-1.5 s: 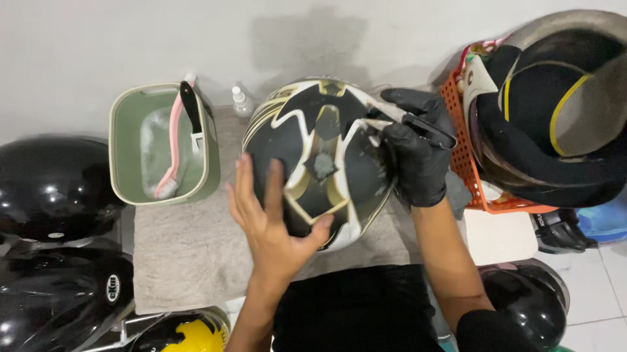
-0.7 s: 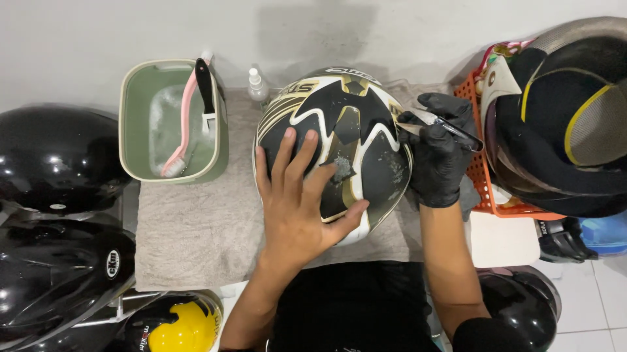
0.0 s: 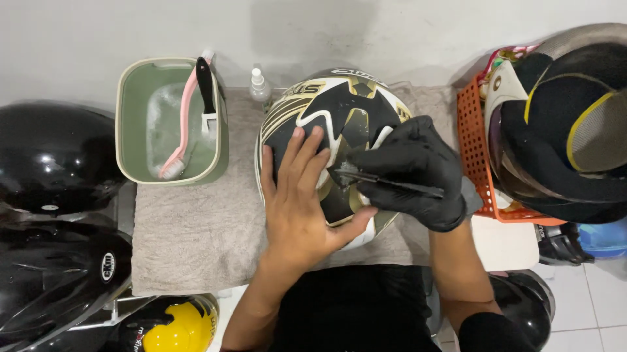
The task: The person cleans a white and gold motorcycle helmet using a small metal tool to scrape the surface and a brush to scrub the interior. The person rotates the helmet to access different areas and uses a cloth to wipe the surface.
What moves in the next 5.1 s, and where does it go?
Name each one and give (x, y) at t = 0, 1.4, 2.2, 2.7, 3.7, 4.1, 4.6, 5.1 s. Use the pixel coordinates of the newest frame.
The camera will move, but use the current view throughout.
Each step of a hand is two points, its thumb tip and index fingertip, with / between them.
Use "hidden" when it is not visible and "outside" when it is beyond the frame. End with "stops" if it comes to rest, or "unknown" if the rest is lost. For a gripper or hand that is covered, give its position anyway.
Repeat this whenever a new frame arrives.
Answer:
black, white and gold motorcycle helmet: (335, 158) (333, 143) (355, 142) (356, 147) (359, 148) (355, 146) stops
metal tweezers: (390, 182) (408, 145) (437, 155) (428, 151) (433, 142) (427, 145) (429, 139) (427, 145)
left hand: (375, 203)/(327, 154) (376, 179)/(329, 120) (370, 181)/(369, 172) (367, 184)/(353, 134) (369, 178)/(341, 119) stops
right hand: (364, 182)/(369, 163) (389, 133)/(410, 125) (401, 145)/(428, 151) (402, 152)/(433, 153) (403, 150)/(433, 147) (399, 147)/(426, 144) stops

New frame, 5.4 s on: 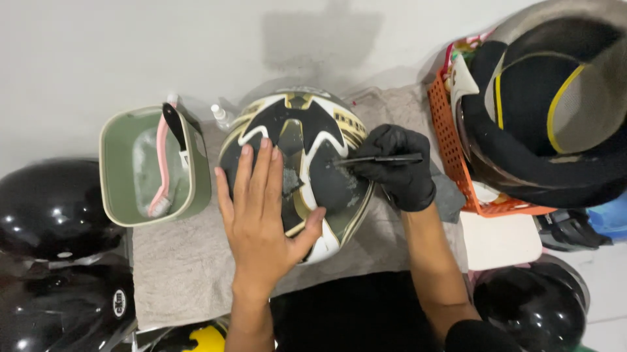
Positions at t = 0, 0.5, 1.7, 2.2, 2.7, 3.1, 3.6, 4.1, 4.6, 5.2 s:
metal tweezers: (381, 160) (382, 150) (402, 164) (384, 175) (380, 180) (382, 176) (395, 147) (384, 168) (374, 185) (366, 197)
left hand: (321, 204)/(278, 155) (338, 203)/(275, 149) (317, 198)/(324, 155) (354, 222)/(305, 170) (352, 219)/(301, 170) (353, 219)/(304, 170) (317, 190)/(308, 144) (312, 181)/(309, 137) (316, 208)/(307, 168) (323, 213)/(303, 175)
right hand: (359, 155)/(388, 147) (356, 154)/(385, 147) (354, 179)/(375, 172) (354, 179)/(374, 171) (353, 185)/(374, 175) (362, 184)/(376, 163) (387, 161)/(393, 133) (377, 177)/(399, 166) (353, 180)/(363, 171) (344, 194)/(351, 182)

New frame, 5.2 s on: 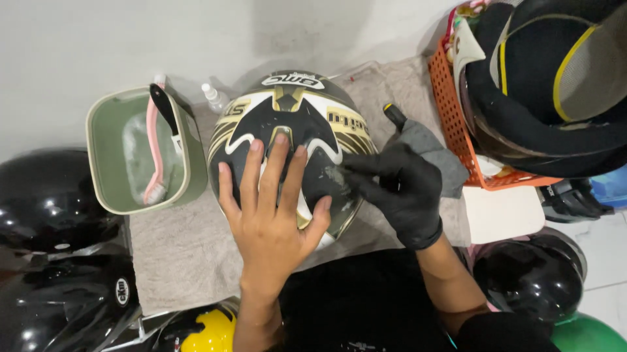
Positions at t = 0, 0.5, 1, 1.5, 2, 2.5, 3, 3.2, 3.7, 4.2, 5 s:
left hand: (326, 193)/(305, 152) (326, 193)/(305, 152) (326, 195)/(303, 154) (326, 196)/(303, 158) (327, 204)/(302, 163) (326, 208)/(302, 168) (327, 213)/(294, 170) (339, 213)/(268, 167) (345, 211)/(267, 162) (344, 205)/(266, 153) (346, 205)/(267, 153)
right hand: (347, 173)/(354, 159) (348, 168)/(356, 157) (350, 170)/(366, 143) (344, 166)/(368, 137) (344, 165)/(358, 141) (341, 171)/(352, 143) (340, 188)/(342, 146) (340, 174)/(347, 138) (343, 184)/(346, 147) (346, 181)/(347, 146) (346, 186)/(341, 145)

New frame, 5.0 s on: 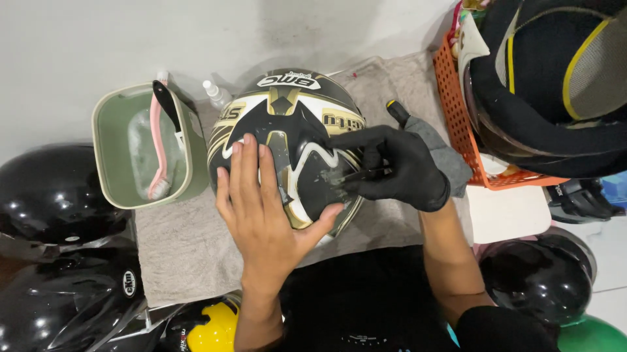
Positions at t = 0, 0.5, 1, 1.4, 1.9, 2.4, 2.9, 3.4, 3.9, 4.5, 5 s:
metal tweezers: (368, 174) (370, 170) (373, 168) (377, 154) (373, 170) (374, 163) (367, 155) (367, 146) (367, 150) (366, 140) (362, 139)
left hand: (343, 203)/(264, 151) (312, 185)/(265, 139) (315, 182)/(267, 137) (315, 163)/(269, 116) (313, 158)/(270, 112) (311, 163)/(268, 117) (313, 177)/(269, 131) (312, 177)/(267, 130) (310, 181)/(266, 137) stops
right hand: (344, 184)/(339, 143) (346, 184)/(336, 136) (349, 182)/(339, 141) (356, 157)/(370, 108) (349, 170)/(363, 122) (350, 167)/(356, 120) (347, 167)/(337, 116) (347, 156)/(347, 106) (347, 159)/(346, 111) (340, 144)/(350, 98) (338, 141)/(345, 97)

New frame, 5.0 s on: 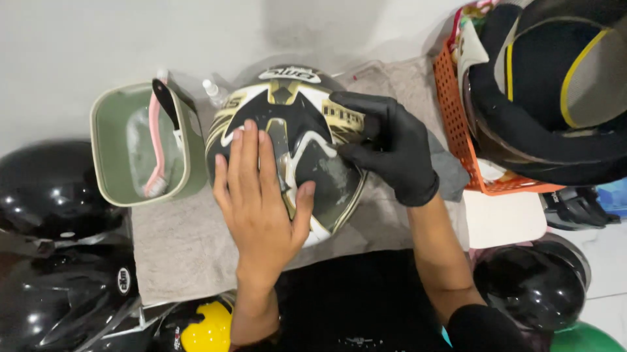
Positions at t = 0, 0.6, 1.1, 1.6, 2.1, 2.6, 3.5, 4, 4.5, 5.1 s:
black, white and gold motorcycle helmet: (287, 154) (284, 158) (290, 160) (283, 161) (286, 161) (289, 161) (285, 165) stops
metal tweezers: (362, 143) (360, 157) (364, 163) (368, 169) (362, 181) (356, 194) (355, 194) (356, 193) (358, 192) (362, 193)
left hand: (308, 182)/(265, 137) (309, 185)/(267, 140) (367, 219)/(357, 193) (316, 196)/(306, 158) (302, 199)/(304, 158) (300, 204)/(304, 159) stops
right hand: (338, 144)/(346, 100) (336, 166)/(332, 120) (370, 140)/(363, 94) (346, 173)/(357, 124) (344, 186)/(351, 145) (340, 196)/(342, 153) (330, 198)/(330, 152) (329, 197)/(330, 145) (336, 203)/(332, 145) (343, 203)/(335, 153)

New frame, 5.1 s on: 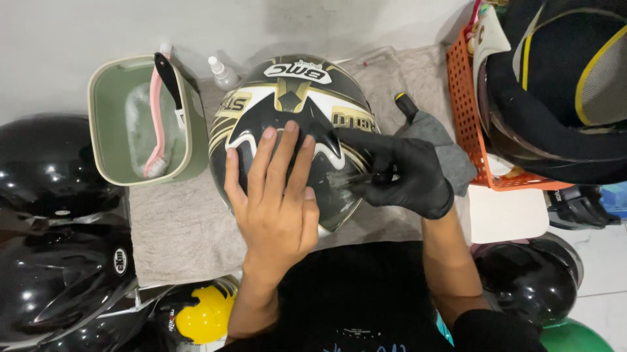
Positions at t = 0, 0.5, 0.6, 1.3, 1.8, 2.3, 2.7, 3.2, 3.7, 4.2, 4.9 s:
metal tweezers: (370, 178) (363, 181) (365, 167) (359, 170) (359, 171) (365, 182) (370, 191) (366, 187) (379, 163) (377, 173) (372, 172)
left hand: (307, 188)/(313, 142) (308, 189)/(312, 142) (307, 188)/(312, 141) (312, 206)/(292, 142) (313, 206)/(292, 146) (329, 250)/(305, 252) (358, 213)/(304, 150) (357, 212)/(302, 151) (357, 212)/(340, 165) (359, 206)/(309, 157) (356, 207)/(308, 154)
right hand: (349, 188)/(345, 135) (336, 178)/(348, 132) (343, 170)/(354, 114) (329, 169)/(343, 110) (331, 175)/(342, 111) (373, 166)/(377, 88) (349, 192)/(367, 128) (344, 184)/(362, 134) (361, 169)/(378, 112) (352, 171)/(377, 119) (349, 171)/(361, 122)

